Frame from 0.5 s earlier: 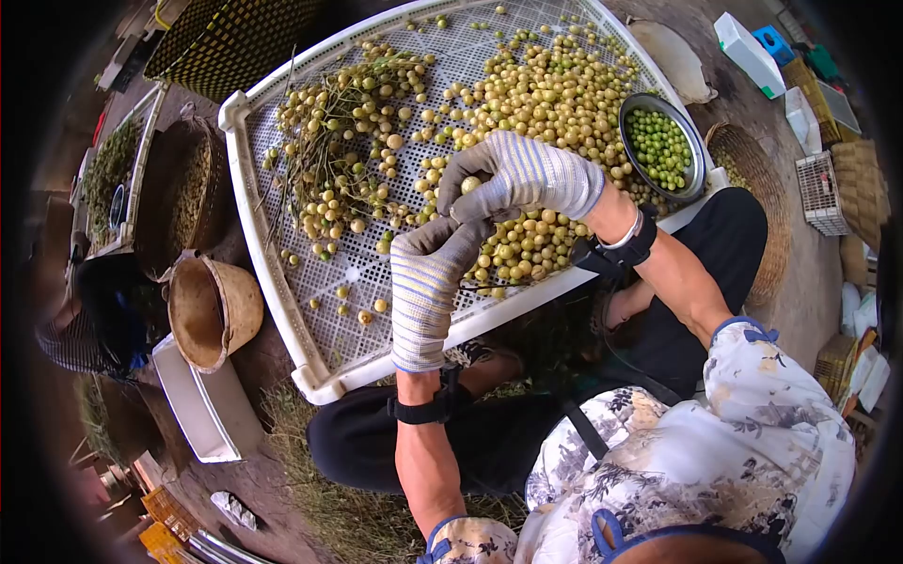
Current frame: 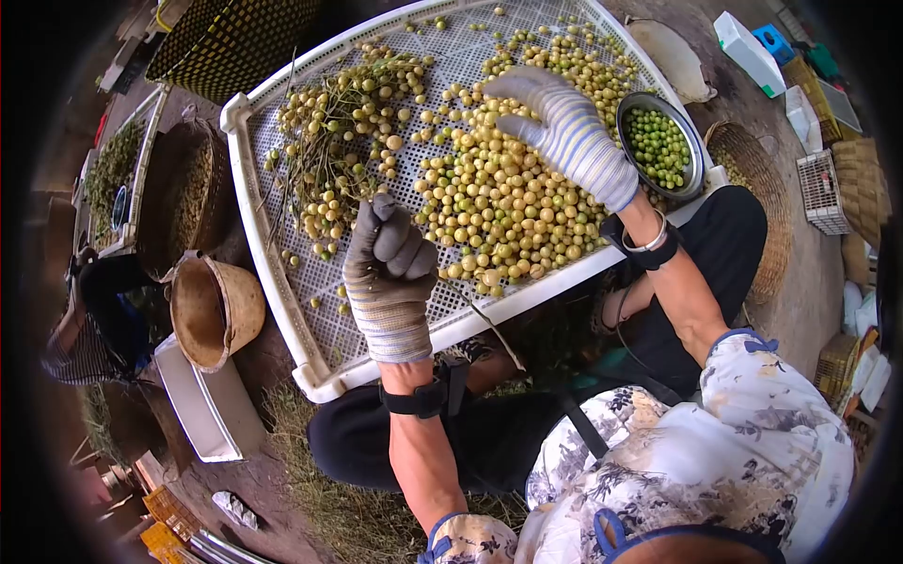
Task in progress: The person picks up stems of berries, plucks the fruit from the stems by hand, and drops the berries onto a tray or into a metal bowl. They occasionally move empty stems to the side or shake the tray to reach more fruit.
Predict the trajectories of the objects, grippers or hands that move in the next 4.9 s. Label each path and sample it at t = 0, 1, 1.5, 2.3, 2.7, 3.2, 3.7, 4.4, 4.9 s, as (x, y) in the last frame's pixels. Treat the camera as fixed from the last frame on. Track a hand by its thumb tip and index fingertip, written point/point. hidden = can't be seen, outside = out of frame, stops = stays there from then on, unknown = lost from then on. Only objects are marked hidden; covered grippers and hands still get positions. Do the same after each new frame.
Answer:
bunch of stems with berries: (370, 96) (370, 96) (335, 97) (232, 59) (325, 11) (507, 233) (475, 242) (457, 239) (467, 235)
thin bare stem: (372, 195) (286, 233) hidden hidden hidden hidden hidden hidden hidden
left hand: (363, 207)/(383, 206) (277, 245)/(292, 231) outside/(216, 561) (285, 532)/(255, 535) (429, 376)/(435, 357) (477, 207)/(501, 198) (464, 231)/(471, 228) (434, 234)/(459, 241) (449, 239)/(472, 243)
right hand: (490, 126)/(487, 94) (505, 208)/(490, 207) (379, 120)/(371, 111) (198, 24)/(205, 16) outside (532, 282)/(527, 262) (527, 251)/(515, 220) (514, 211)/(494, 221) (503, 180)/(484, 188)

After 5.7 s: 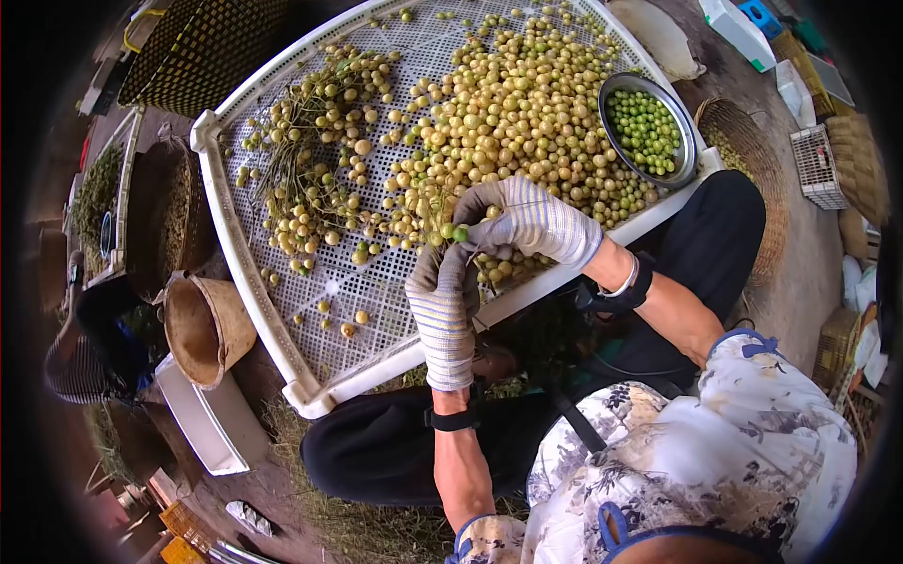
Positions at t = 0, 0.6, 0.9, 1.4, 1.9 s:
bunch of stems with berries: (446, 234) (449, 232) (456, 223) (460, 230) (465, 233)
small green berry: (460, 234) (480, 232) hidden hidden hidden
left hand: (456, 244)/(464, 252) (462, 244)/(468, 238) (470, 240)/(481, 242) (480, 249)/(471, 239) (477, 257)/(465, 238)
right hand: (463, 238)/(461, 233) (476, 254)/(475, 229) (623, 117)/(619, 103) (481, 251)/(469, 217) (483, 245)/(482, 224)

